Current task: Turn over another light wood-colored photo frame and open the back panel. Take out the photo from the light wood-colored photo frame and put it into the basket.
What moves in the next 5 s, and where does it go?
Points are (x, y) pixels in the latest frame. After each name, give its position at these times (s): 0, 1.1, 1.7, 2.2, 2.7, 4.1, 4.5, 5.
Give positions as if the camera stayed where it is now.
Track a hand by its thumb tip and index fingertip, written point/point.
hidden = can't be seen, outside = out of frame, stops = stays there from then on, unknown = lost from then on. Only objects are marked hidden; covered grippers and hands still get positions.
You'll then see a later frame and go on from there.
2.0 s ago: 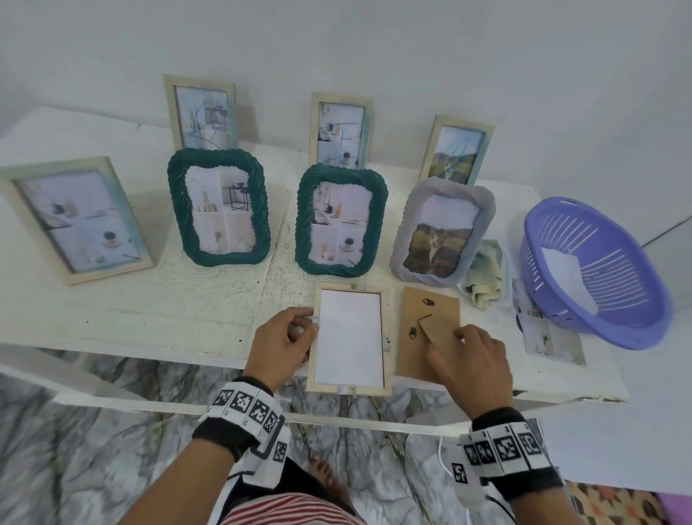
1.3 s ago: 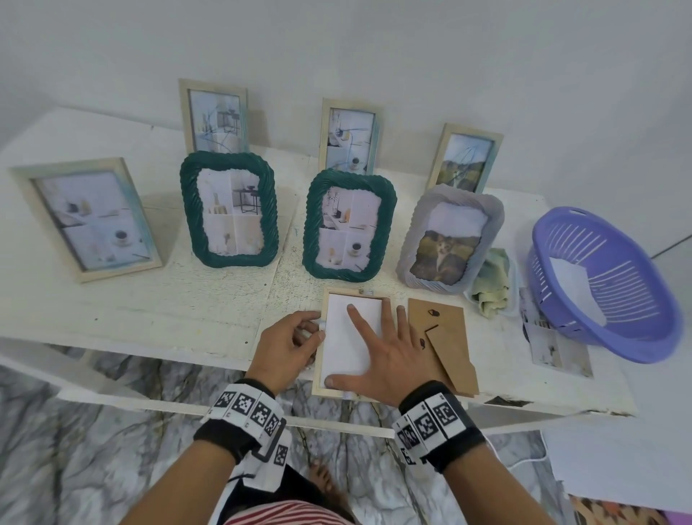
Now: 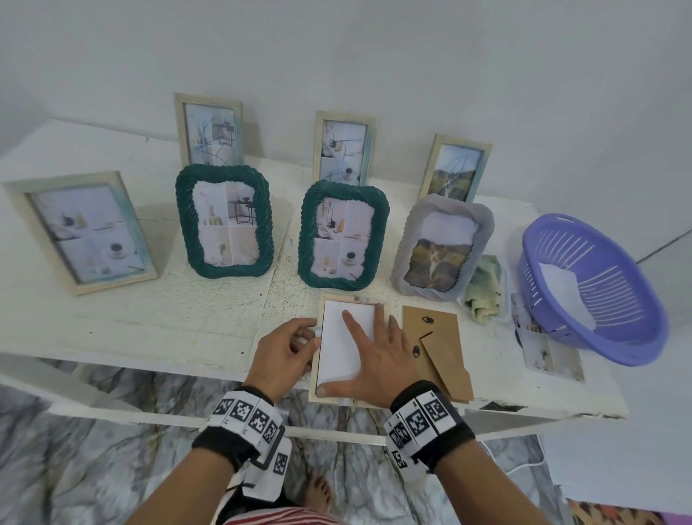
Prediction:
cat photo: (347, 346) (344, 317) (564, 336) (576, 345) (577, 337) (551, 345) stops
white-backed photo sheet: (567, 296) (567, 296) (567, 296) (567, 296) (567, 296) (559, 303) (578, 292) (685, 270)
purple plastic basket: (591, 288) (591, 288) (591, 288) (591, 288) (610, 281) (593, 293) (595, 292) (600, 296)
left hand: (318, 339)/(317, 322) (347, 325)/(347, 307) (506, 330)/(497, 325) (502, 330)/(505, 344) (533, 326)/(525, 325) (560, 299)/(546, 282) (561, 297)/(543, 279) (578, 266)/(574, 246)
right hand: (319, 390)/(350, 310) (329, 373)/(370, 301) (535, 343)/(556, 304) (592, 349)/(589, 323) (619, 335)/(613, 313) (544, 294)/(537, 265) (564, 255)/(554, 235) (651, 231)/(642, 212)

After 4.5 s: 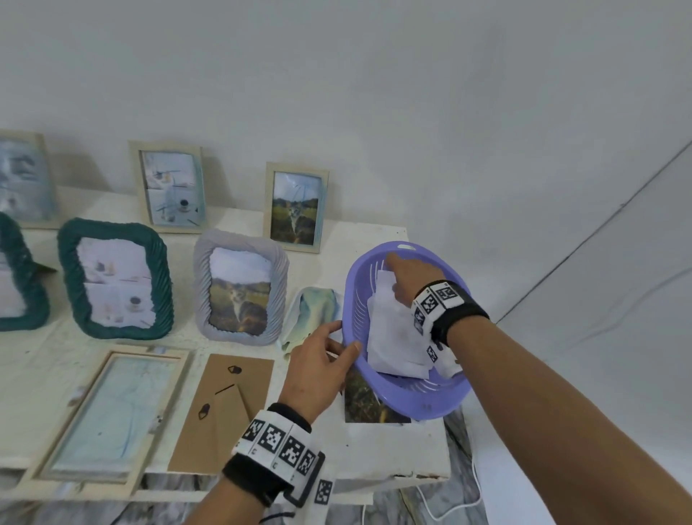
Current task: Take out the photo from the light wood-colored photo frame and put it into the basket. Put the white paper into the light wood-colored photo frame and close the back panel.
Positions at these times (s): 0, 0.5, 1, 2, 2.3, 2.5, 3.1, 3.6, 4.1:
brown back panel with stand: (223, 413) (223, 413) (223, 413) (223, 413) (223, 413) (223, 413) (226, 417) (138, 416) (118, 421)
white-backed photo sheet: (397, 328) (346, 321) (115, 400) (43, 429) (48, 426) (38, 429) outside outside hidden
purple plastic basket: (409, 329) (352, 337) stops
left hand: (359, 339)/(348, 318) (317, 310)/(321, 285) (125, 374)/(131, 365) (75, 413)/(82, 390) (76, 412)/(83, 389) (75, 410)/(82, 384) (54, 417)/(87, 385) (58, 422)/(80, 398) (62, 421)/(87, 397)
right hand: (399, 285)/(392, 264) (385, 267)/(371, 246) (208, 388)/(208, 379) (156, 389)/(174, 378) (146, 395)/(176, 377) (141, 398)/(166, 377) (219, 423)/(253, 402) (124, 416)/(170, 392) (102, 428)/(153, 409)

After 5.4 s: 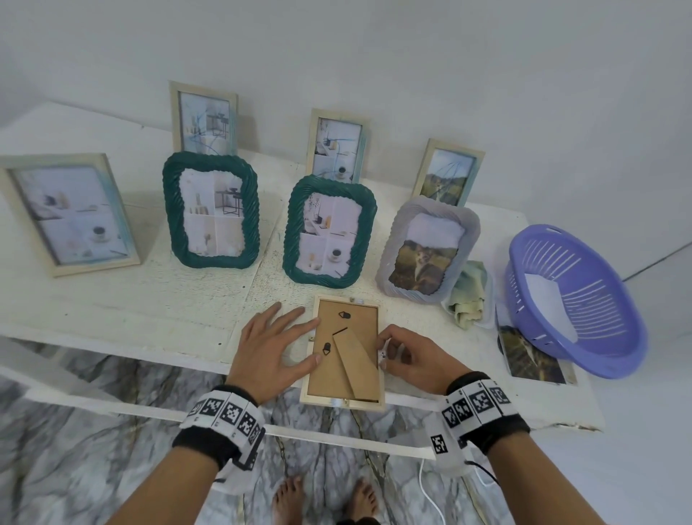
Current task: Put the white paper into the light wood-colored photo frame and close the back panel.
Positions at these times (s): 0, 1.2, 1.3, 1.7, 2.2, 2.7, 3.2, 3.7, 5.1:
light wood photo frame: (345, 353) (345, 353) (345, 353) (345, 353) (345, 353) (345, 353) (345, 353) (345, 353) (427, 358)
left hand: (319, 356)/(319, 319) (317, 356)/(313, 331) (317, 356)/(316, 331) (317, 355)/(322, 338) (316, 354)/(313, 317) (316, 353)/(312, 318) (317, 353)/(312, 318) (317, 355)/(314, 319) (381, 321)/(381, 301)
right hand: (381, 363)/(380, 352) (374, 354)/(388, 353) (373, 354)/(387, 353) (374, 354)/(387, 353) (375, 317)/(363, 296) (380, 331)/(356, 307) (337, 371)/(350, 314) (333, 393)/(348, 334) (454, 342)/(444, 322)

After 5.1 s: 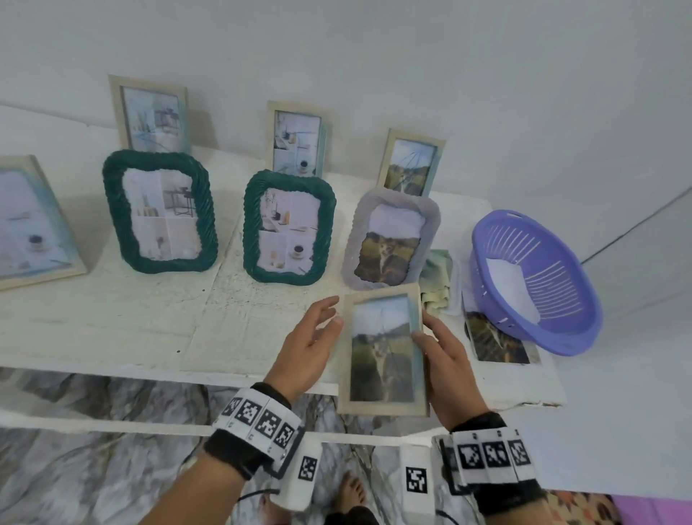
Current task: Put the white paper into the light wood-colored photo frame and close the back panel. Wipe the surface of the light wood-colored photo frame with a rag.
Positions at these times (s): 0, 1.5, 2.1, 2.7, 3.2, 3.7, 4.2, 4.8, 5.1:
light wood photo frame: (383, 351) (335, 340) (323, 349) (315, 341) (318, 334) (318, 321) (314, 322) stops
pale green rag: (436, 279) (414, 326) (343, 337) (299, 344) (330, 316) (320, 326) (322, 333) (316, 356) (334, 317)
left hand: (343, 316)/(343, 295) (299, 307)/(304, 274) (294, 313)/(295, 275) (279, 302)/(281, 263) (282, 296)/(280, 258) (281, 285)/(278, 245) (272, 290)/(268, 251) (269, 287)/(267, 247) (270, 285)/(269, 243)
right hand: (417, 332)/(406, 312) (412, 319)/(412, 289) (337, 330)/(333, 313) (303, 365)/(285, 347) (333, 336)/(317, 315) (325, 353)/(304, 332) (330, 356)/(312, 346) (326, 376)/(304, 375) (340, 345)/(322, 342)

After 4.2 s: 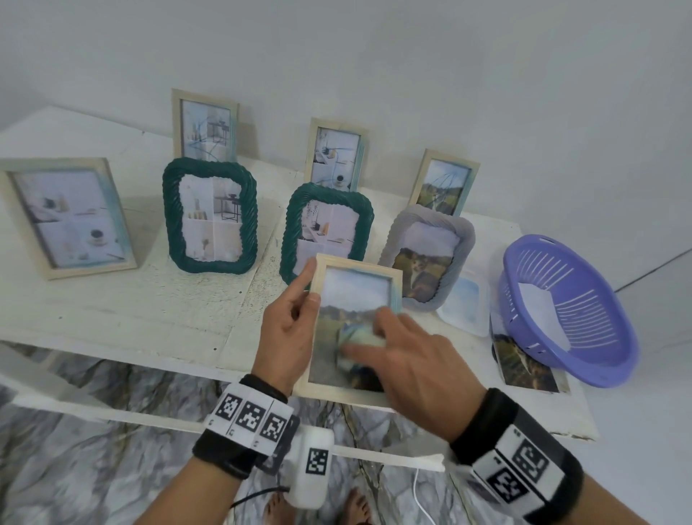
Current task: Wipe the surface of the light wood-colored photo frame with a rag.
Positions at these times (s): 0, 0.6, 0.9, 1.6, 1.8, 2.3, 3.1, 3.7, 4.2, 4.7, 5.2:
light wood photo frame: (350, 331) (344, 332) (347, 333) (345, 333) (350, 333) (354, 335) (368, 326) (445, 317) (521, 325) (544, 326) (553, 318)
pale green rag: (358, 342) (353, 365) (372, 328) (380, 319) (357, 329) (341, 346) (487, 290) (470, 287) stops
left hand: (312, 297)/(312, 260) (310, 294)/(314, 255) (312, 292)/(315, 252) (312, 295)/(313, 256) (314, 297)/(315, 259) (317, 300)/(319, 262) (313, 287)/(314, 250) (371, 281)/(377, 246) (485, 299)/(460, 259) (530, 299)/(489, 290) (529, 292)/(481, 256)
right hand: (367, 366)/(350, 354) (363, 384)/(342, 382) (379, 355)/(360, 351) (400, 340)/(379, 335) (368, 354)/(349, 337) (356, 371)/(336, 354) (500, 288)/(492, 274) (480, 309)/(463, 305) (520, 311)/(487, 302) (499, 333)/(503, 300) (521, 301)/(498, 307)

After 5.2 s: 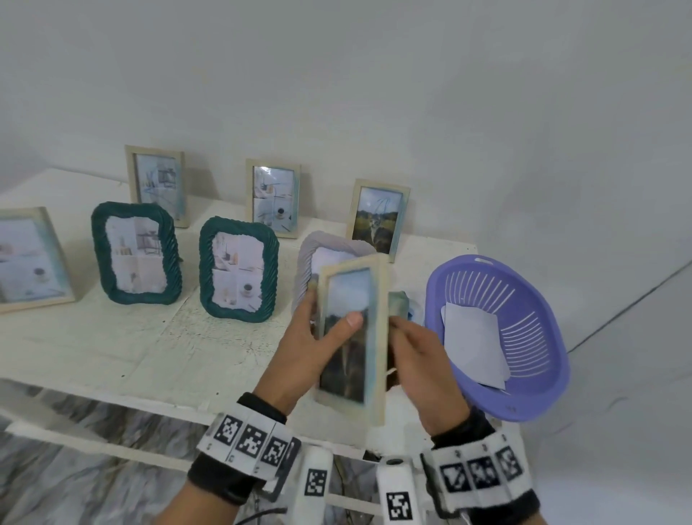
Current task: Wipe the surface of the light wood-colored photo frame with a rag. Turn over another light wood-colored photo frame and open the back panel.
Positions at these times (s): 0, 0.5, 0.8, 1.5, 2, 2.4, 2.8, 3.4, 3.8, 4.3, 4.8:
light wood photo frame: (353, 337) (313, 334) (221, 293) outside (32, 159) (45, 181) stops
light wood photo frame with interior picture: (158, 186) (158, 186) (158, 186) (158, 186) (158, 186) (158, 186) (158, 186) (158, 186) (151, 162) (130, 113) (218, 290)
left hand: (352, 311)/(335, 277) (246, 266)/(303, 284) (158, 228)/(223, 251) outside outside/(36, 145) (11, 147)/(48, 169) outside/(14, 142) (117, 144)/(125, 141) (128, 124)/(137, 133) (84, 50)/(108, 71) (179, 222)/(194, 221)
right hand: (386, 322)/(359, 330) (356, 296)/(323, 308) (270, 259)/(247, 275) (19, 74)/(32, 79) (44, 129)/(75, 131) (55, 157)/(80, 155) (62, 140)/(88, 137) (167, 136)/(184, 145) (169, 126)/(173, 134) (146, 79)/(167, 59) (252, 261)/(272, 240)

